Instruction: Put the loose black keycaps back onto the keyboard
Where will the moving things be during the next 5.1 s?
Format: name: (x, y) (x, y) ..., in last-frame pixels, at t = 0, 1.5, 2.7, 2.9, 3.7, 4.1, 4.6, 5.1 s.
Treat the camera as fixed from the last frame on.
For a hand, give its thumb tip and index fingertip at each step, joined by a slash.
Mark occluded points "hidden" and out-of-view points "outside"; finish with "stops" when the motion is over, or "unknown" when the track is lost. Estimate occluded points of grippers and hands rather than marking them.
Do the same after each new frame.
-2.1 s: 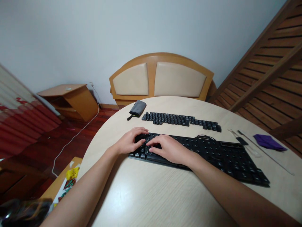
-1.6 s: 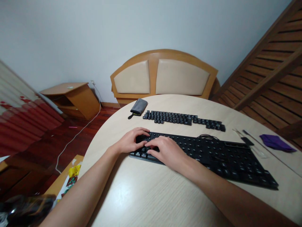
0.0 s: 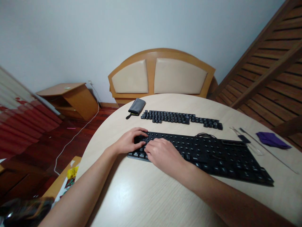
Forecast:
small black keycap: (154, 121) (153, 122) (154, 135) (153, 142) (148, 148) (148, 150) (151, 150) (150, 151)
left hand: (145, 142)/(148, 138) (144, 143)/(148, 138) (146, 142)/(150, 137) (148, 152)/(152, 144) (146, 153)/(148, 149) (146, 154)/(147, 148) (148, 152)/(151, 149) (150, 154)/(149, 152)
right hand: (148, 151)/(148, 155) (153, 130)/(151, 127) (155, 138)/(152, 136) (155, 145)/(153, 141) (150, 151)/(147, 147) (150, 151)/(147, 146) (156, 145)/(153, 146) (152, 149)/(151, 151)

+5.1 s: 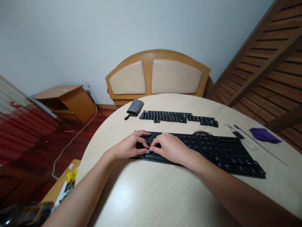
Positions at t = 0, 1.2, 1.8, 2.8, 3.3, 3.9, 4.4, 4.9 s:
small black keycap: (155, 121) (155, 121) (155, 122) (156, 140) (153, 147) (153, 150) stops
left hand: (149, 153)/(149, 151) (148, 152)/(148, 152) (148, 152)/(147, 151) (149, 153)/(149, 149) (149, 154)/(151, 150) (149, 154)/(151, 149) (154, 148)/(151, 148) (154, 149)/(149, 148)
right hand: (151, 148)/(150, 150) (151, 147)/(150, 151) (158, 127)/(155, 122) (157, 141)/(155, 141) (155, 148)/(153, 149) (155, 151)/(154, 148) (157, 145)/(156, 144) (155, 148)/(155, 149)

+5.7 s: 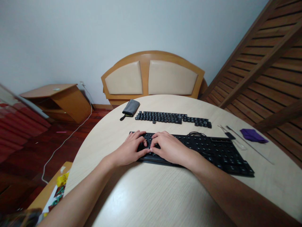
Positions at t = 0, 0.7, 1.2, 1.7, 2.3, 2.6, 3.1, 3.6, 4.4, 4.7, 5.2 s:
small black keycap: (154, 122) (154, 122) (154, 122) (156, 132) (158, 150) (158, 151) (155, 153) (155, 153) (153, 151) (154, 152) (155, 153)
left hand: (150, 150)/(145, 148) (149, 151)/(146, 145) (148, 151)/(145, 146) (148, 152)/(146, 145) (157, 153)/(159, 151) (154, 153)/(158, 151) (154, 155)/(156, 153) (152, 156)/(155, 154) (151, 152)/(153, 150) (152, 154)/(155, 152) (154, 155)/(156, 153)
right hand: (151, 148)/(151, 150) (153, 137)/(153, 134) (154, 127)/(154, 121) (157, 134)/(155, 132) (160, 153)/(162, 151) (161, 155)/(160, 152) (165, 160)/(163, 149) stops

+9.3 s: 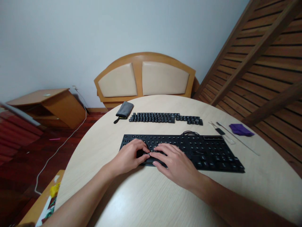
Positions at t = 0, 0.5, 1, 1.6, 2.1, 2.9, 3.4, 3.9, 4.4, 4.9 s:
wide black keycap: (171, 122) (171, 122) (171, 122) (172, 121) (172, 122) (178, 147) (178, 151) stops
left hand: (149, 155)/(149, 154) (149, 155)/(149, 156) (153, 154)/(151, 155) (163, 167)/(169, 156) (161, 168)/(164, 156) (171, 150)/(176, 144) (170, 153)/(178, 151) (172, 156)/(177, 155) (176, 163)/(179, 156) (177, 166)/(179, 156)
right hand: (155, 162)/(150, 155) (155, 163)/(149, 155) (159, 150)/(156, 149) (176, 124)/(173, 120) (175, 124)/(174, 122) (183, 151)/(180, 150) (183, 153)/(179, 152) stops

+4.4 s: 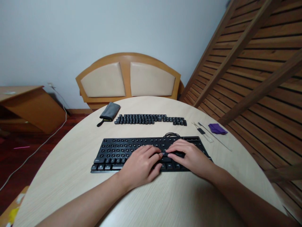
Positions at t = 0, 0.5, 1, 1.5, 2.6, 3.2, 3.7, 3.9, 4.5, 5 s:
black keyboard: (152, 153) (152, 153) (152, 153) (148, 154) (120, 154) stops
small black keycap: (175, 124) (175, 124) (175, 124) (175, 124) (175, 123) (175, 127) (167, 143) (162, 152) (160, 155) (162, 152)
left hand: (161, 165)/(164, 158) (162, 168)/(164, 158) (162, 168)/(164, 158) (161, 166)/(159, 160) (151, 162)/(155, 147) (150, 162)/(156, 147) (151, 161)/(156, 147) (151, 161)/(155, 147) (151, 160)/(154, 148) (159, 168)/(161, 155)
right hand: (169, 155)/(166, 154) (168, 155)/(165, 155) (168, 156)/(165, 155) (181, 158)/(175, 136) (178, 126)/(176, 121) (176, 129)/(174, 128) (168, 144)/(166, 141) (164, 153)/(161, 151) (162, 156)/(159, 156) (165, 150)/(162, 149)

